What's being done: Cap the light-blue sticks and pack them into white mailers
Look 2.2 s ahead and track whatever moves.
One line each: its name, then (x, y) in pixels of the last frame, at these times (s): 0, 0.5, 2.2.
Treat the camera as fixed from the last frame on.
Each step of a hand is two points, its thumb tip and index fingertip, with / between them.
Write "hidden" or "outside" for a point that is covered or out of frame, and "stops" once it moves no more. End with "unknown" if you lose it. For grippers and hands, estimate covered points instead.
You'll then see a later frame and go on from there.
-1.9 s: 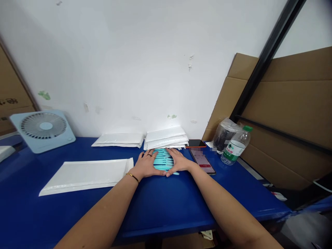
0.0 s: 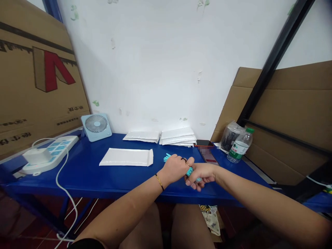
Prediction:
bunch of light-blue sticks: (184, 168) (189, 178) (178, 154)
white padded mailer: (127, 157) (127, 157) (163, 155)
left hand: (188, 166)/(189, 163) (178, 167)/(177, 169) (165, 161)/(168, 144)
right hand: (186, 184)/(189, 185) (180, 191)/(182, 190) (174, 144)/(172, 145)

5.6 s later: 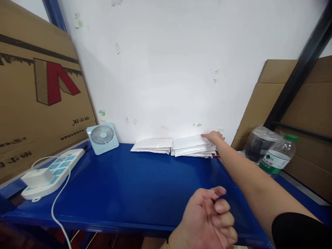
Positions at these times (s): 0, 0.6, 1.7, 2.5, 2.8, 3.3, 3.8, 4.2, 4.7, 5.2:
white padded mailer: (191, 141) (203, 130) (182, 154) (138, 169) stops
bunch of light-blue sticks: hidden hidden (206, 183) (198, 183) (204, 183) stops
light-blue stick: hidden hidden hidden hidden hidden (192, 168) (193, 168) (186, 161) (190, 162) (190, 162)
left hand: (216, 198)/(223, 194) (185, 165)/(200, 169) (197, 154)/(188, 144) (141, 165)/(136, 165) (132, 179)/(124, 178) (189, 169)/(187, 167) (189, 170)/(187, 170) (183, 162)/(181, 163) (185, 167)/(183, 168) (191, 175)/(187, 175)
right hand: (202, 136)/(209, 136) (214, 133)/(211, 128) (201, 168)/(199, 173) (206, 164)/(205, 171) (207, 165)/(204, 168) (203, 168)/(201, 167) (200, 169)/(199, 168) (204, 161)/(204, 161) (202, 168)/(203, 168) (208, 174)/(207, 173)

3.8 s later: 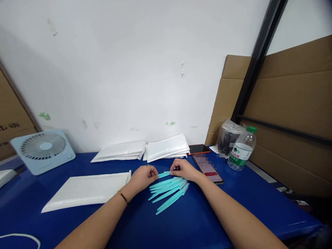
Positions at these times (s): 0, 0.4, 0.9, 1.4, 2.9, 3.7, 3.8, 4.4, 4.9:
light-blue stick: (163, 174) (156, 167) (160, 167) stops
left hand: (158, 177)/(157, 178) (153, 169)/(152, 170) (155, 175)/(153, 175) (160, 184)/(157, 184) (150, 170)/(151, 172) (153, 173)/(153, 175) (155, 174)/(154, 174) (159, 183)/(156, 186) (159, 184)/(157, 184)
right hand: (171, 174)/(171, 172) (177, 164)/(177, 164) (175, 172)/(176, 171) (179, 179)/(179, 177) (180, 165)/(181, 166) (176, 168)/(179, 167) (178, 167)/(179, 167) (185, 183)/(183, 179) (179, 184)/(177, 179)

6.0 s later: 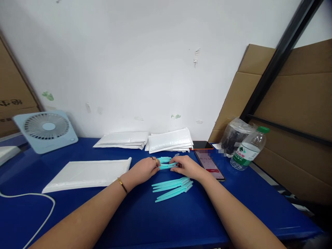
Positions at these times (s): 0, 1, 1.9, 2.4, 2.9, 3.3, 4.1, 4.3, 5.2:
light-blue stick: hidden hidden hidden hidden (175, 192) (175, 192) (175, 192) (175, 192) (170, 186)
light-blue stick: hidden hidden hidden hidden (172, 186) (172, 186) (172, 186) (170, 185) (167, 173)
light-blue stick: hidden hidden hidden hidden hidden (169, 182) (161, 171) (165, 170) hidden
left hand: (159, 168)/(158, 170) (156, 162)/(157, 164) (159, 162)/(158, 164) (154, 165)/(154, 164) (165, 185)/(162, 183) (155, 167)/(154, 166) (157, 170)/(154, 170) (164, 185)/(161, 182) (164, 190)/(158, 182)
right hand: (173, 170)/(170, 165) (175, 160)/(172, 159) (176, 161)/(174, 159) (181, 161)/(181, 159) (185, 182)/(183, 178) (184, 167)/(184, 165) (188, 171)/(188, 168) (189, 184)/(187, 179) (187, 184)/(187, 180)

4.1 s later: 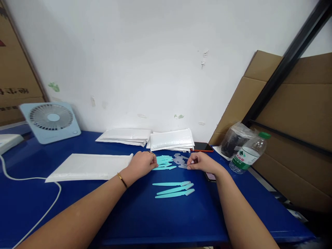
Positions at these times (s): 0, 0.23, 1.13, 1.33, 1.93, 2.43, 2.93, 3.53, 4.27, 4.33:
light-blue stick: (175, 194) (175, 194) (175, 194) (175, 194) (175, 194) (176, 193) (168, 183) (169, 180) (171, 178) (171, 178)
light-blue stick: (175, 190) (175, 190) (170, 183) (170, 182) (169, 178) (169, 174) stops
light-blue stick: (172, 184) (171, 183) (169, 171) stops
small translucent cap: hidden hidden (190, 190) (190, 190) (190, 190) (191, 191) (190, 174) (190, 170) (185, 176) (185, 176)
left hand: (158, 167)/(155, 167) (165, 182)/(161, 179) (164, 186)/(159, 179) (164, 183)/(158, 177) (164, 178)/(162, 177) (169, 189)/(166, 184) (163, 184)/(160, 183) (160, 179)/(161, 183) stops
right hand: (188, 170)/(188, 167) (189, 183)/(187, 179) (187, 183)/(186, 179) (187, 181)/(187, 178) (187, 181)/(187, 177) (194, 186)/(190, 179) (193, 178)/(193, 174) (195, 172)/(193, 171) (190, 177)/(185, 178) (190, 176)/(186, 178)

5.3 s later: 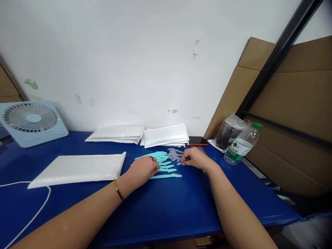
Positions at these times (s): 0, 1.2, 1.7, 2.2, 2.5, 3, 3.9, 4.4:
light-blue stick: (163, 167) (162, 168) (161, 169) (161, 173) stops
right hand: (185, 165)/(183, 163) (183, 160)/(181, 161) (174, 168)/(174, 167) (178, 160)/(176, 161) (176, 165)/(174, 165) (174, 157)/(173, 158) (171, 160)/(169, 161) (181, 156)/(178, 156)

